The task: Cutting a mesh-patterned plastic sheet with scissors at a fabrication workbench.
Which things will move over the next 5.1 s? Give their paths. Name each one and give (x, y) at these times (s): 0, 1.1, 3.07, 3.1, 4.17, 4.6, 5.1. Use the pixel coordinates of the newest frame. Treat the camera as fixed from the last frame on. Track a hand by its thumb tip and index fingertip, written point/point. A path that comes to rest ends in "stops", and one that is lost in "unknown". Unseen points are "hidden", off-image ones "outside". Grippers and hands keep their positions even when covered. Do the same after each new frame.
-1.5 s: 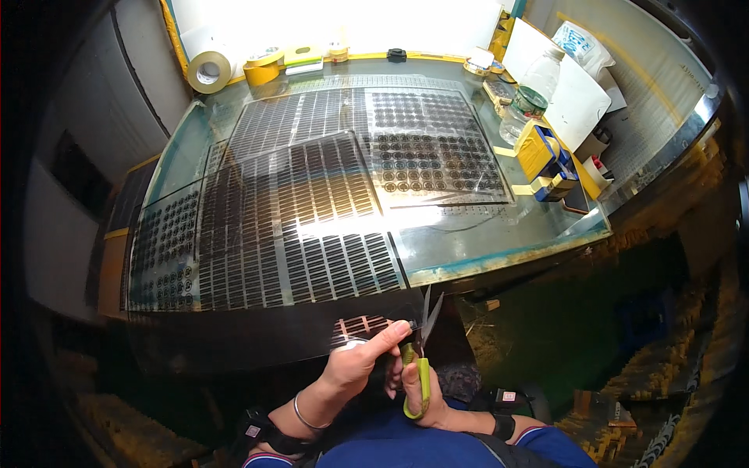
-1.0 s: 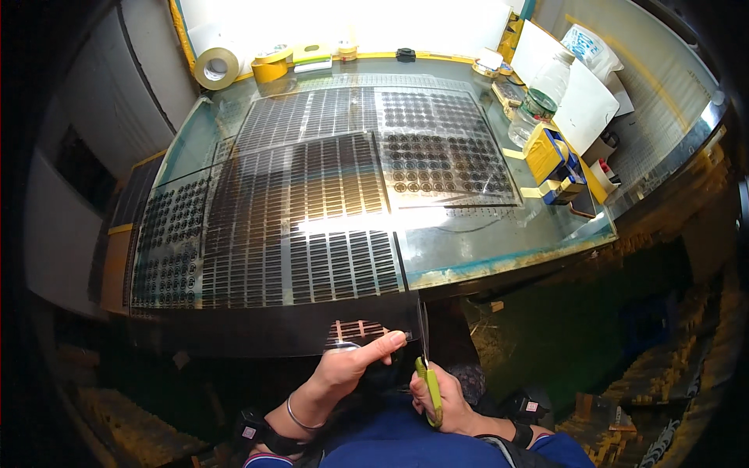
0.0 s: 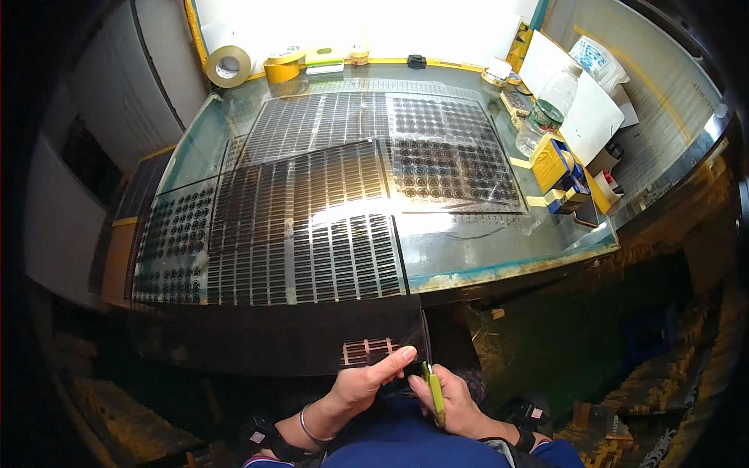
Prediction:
green-handled scissors: (429, 371) (445, 365) (477, 317) (478, 315) (508, 282) (524, 266) (457, 325)
mesh-patterned clear plastic sheet: (275, 253) (285, 273) (310, 292) (311, 291) (325, 290) (330, 289) (308, 204)
left hand: (407, 349)/(404, 362) (428, 385)/(431, 393) (440, 418)/(448, 430) (440, 418)/(447, 430) (426, 416)/(442, 425) (445, 430)/(447, 435) (240, 359)/(250, 361)
right hand: (412, 382)/(422, 391) (427, 386)/(430, 384) (461, 332)/(459, 340) (462, 330)/(460, 338) (493, 293)/(488, 306) (511, 272)/(498, 283) (438, 332)/(438, 349)

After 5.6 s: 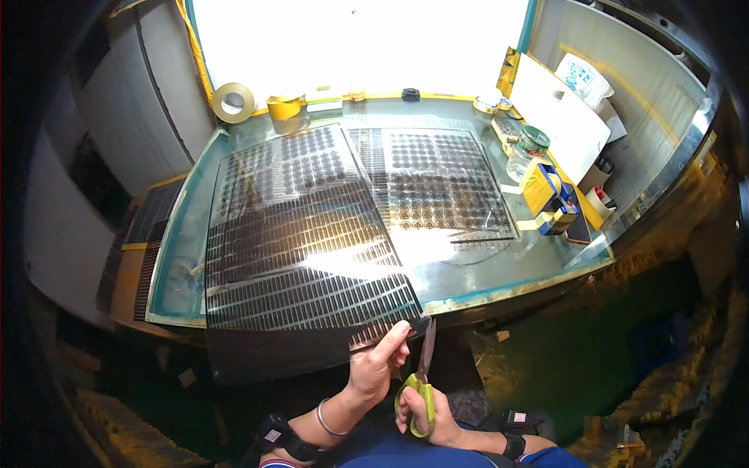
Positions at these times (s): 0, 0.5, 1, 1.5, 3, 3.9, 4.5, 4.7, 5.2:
green-handled scissors: (421, 379) (433, 370) (432, 373) (445, 371) (440, 372) (457, 362) (471, 347) (478, 333) (489, 316)
mesh-patterned clear plastic sheet: (302, 236) (314, 246) (312, 247) (304, 244) (321, 267) (333, 280) (346, 279) (357, 281) (370, 279)
left hand: (400, 326)/(404, 334) (419, 345)/(421, 355) (416, 350)/(418, 362) (393, 364)/(396, 368) (422, 410)/(430, 429) (445, 424)/(446, 439) (455, 433)/(453, 450) stops
right hand: (407, 389)/(401, 398) (418, 375)/(403, 363) (419, 377)/(398, 374) (436, 379)/(423, 395) (429, 388)/(434, 391) (445, 376)/(448, 384) (458, 361)/(456, 368) (464, 348)/(459, 352) (475, 329)/(468, 335)

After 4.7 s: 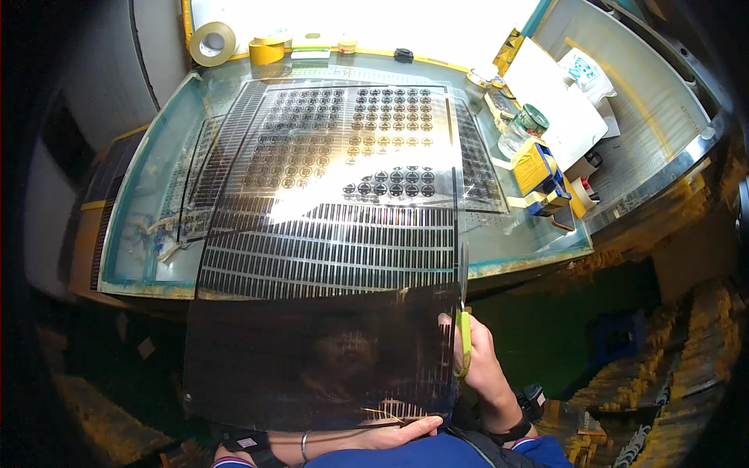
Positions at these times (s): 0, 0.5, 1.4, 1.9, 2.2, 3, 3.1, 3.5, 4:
green-handled scissors: (463, 311) (476, 294) (507, 260) (518, 232) (527, 213) (534, 179) (534, 176) (538, 161) (542, 144)
mesh-patterned clear plastic sheet: (331, 246) (346, 244) (376, 239) (379, 239) (383, 235) stops
left hand: (441, 423)/(439, 436) (439, 421)/(437, 432) (435, 407)/(432, 418) (428, 405)/(425, 416) (427, 405)/(423, 414) (428, 401)/(425, 410) stops
right hand: (448, 327)/(441, 331) (461, 307)/(452, 313) (492, 268)/(481, 272) (502, 237)/(496, 251) (513, 213)/(504, 234) (513, 183)/(514, 200) (514, 179)/(515, 196) (519, 168)/(518, 181) (523, 144)/(520, 153)

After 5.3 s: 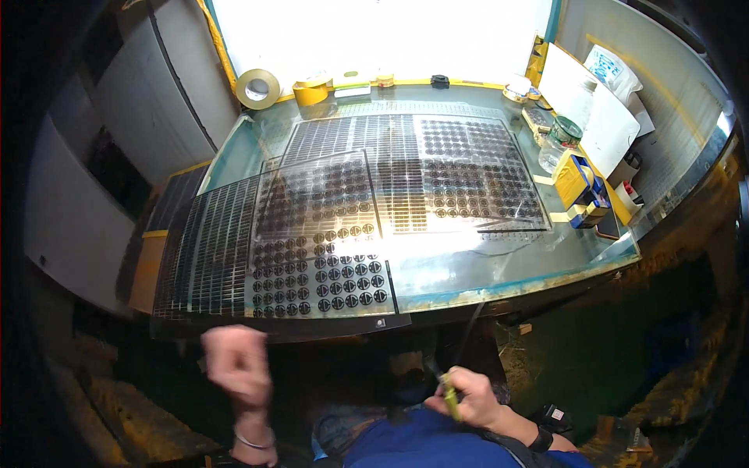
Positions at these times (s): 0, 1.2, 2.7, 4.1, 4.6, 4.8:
green-handled scissors: (446, 381) (457, 371) (458, 354) (456, 378) stops
mesh-patterned clear plastic sheet: (267, 249) (266, 252) (310, 269) (304, 259) (303, 266) (301, 268)
left hand: (246, 339)/(234, 339) (380, 340)/(389, 337) (450, 334)/(455, 333) (423, 352)/(425, 356) (436, 353)/(441, 358) (438, 360)/(442, 366)
right hand: (430, 403)/(442, 390) (441, 389)/(437, 388) (442, 357)/(430, 350) (439, 394)/(449, 404) stops

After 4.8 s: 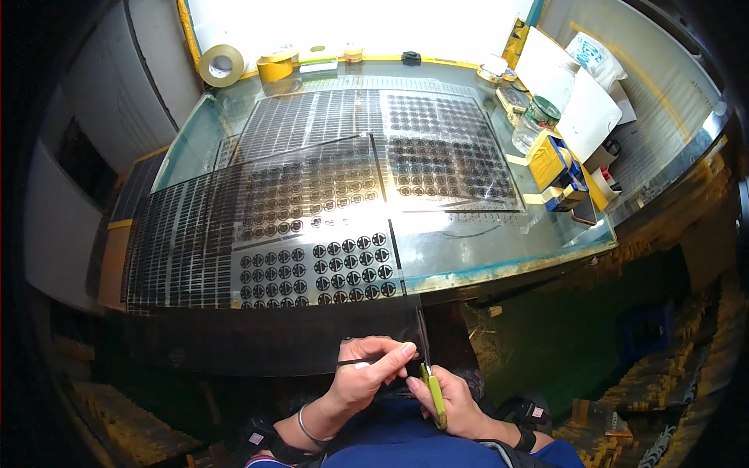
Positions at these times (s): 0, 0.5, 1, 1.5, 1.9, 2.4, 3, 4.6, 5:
green-handled scissors: (429, 371) (435, 370) (440, 367) (446, 361) (454, 356) (461, 346) (469, 323) (515, 275) (520, 259)
mesh-patterned clear plastic sheet: (261, 252) (263, 261) (269, 270) (278, 278) (282, 284) (289, 287) (299, 291) (323, 292) (324, 291)
left hand: (409, 349)/(413, 355) (419, 364)/(423, 372) (427, 378)/(430, 388) (436, 392)/(437, 406) (444, 403)/(443, 415) (449, 412)/(445, 424) (451, 419)/(446, 430) (457, 429)/(444, 436) (451, 427)/(436, 438)
right hand: (412, 384)/(422, 392) (418, 381)/(423, 385) (423, 383)/(429, 383) (430, 380)/(432, 381) (436, 371)/(440, 376) (443, 357)/(448, 366) (453, 335)/(450, 342) (499, 278)/(490, 293) (503, 264)/(498, 276)

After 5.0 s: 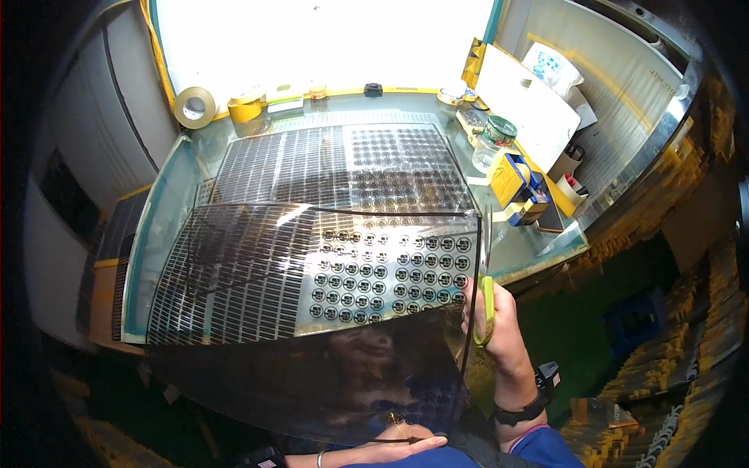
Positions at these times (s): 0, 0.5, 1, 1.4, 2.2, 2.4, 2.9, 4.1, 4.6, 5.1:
green-handled scissors: (486, 277) (426, 349) (399, 385) (412, 375) (406, 386) (415, 371) (407, 360) hidden hidden hidden
mesh-patterned clear plastic sheet: (307, 323) (281, 245) (267, 250) (278, 257) (273, 255) (267, 248) (208, 247) (127, 302) (132, 301) (134, 310)
left hand: (442, 440)/(431, 452) (231, 387)/(248, 389) (375, 335)/(383, 344) (400, 348)/(405, 352) (383, 359)/(386, 365) (367, 361)/(371, 361) (180, 372)/(161, 351) (145, 352)/(138, 348) (170, 341)/(155, 330) (175, 359)/(165, 351)
right hand: (470, 284)/(466, 295) (406, 358)/(409, 371) (384, 400)/(380, 403) (393, 385)/(385, 369) (406, 396)/(385, 405) (411, 384)/(399, 398) (393, 372)/(387, 374) (437, 236)/(445, 208) (452, 246)/(462, 227) (449, 251)/(456, 229)

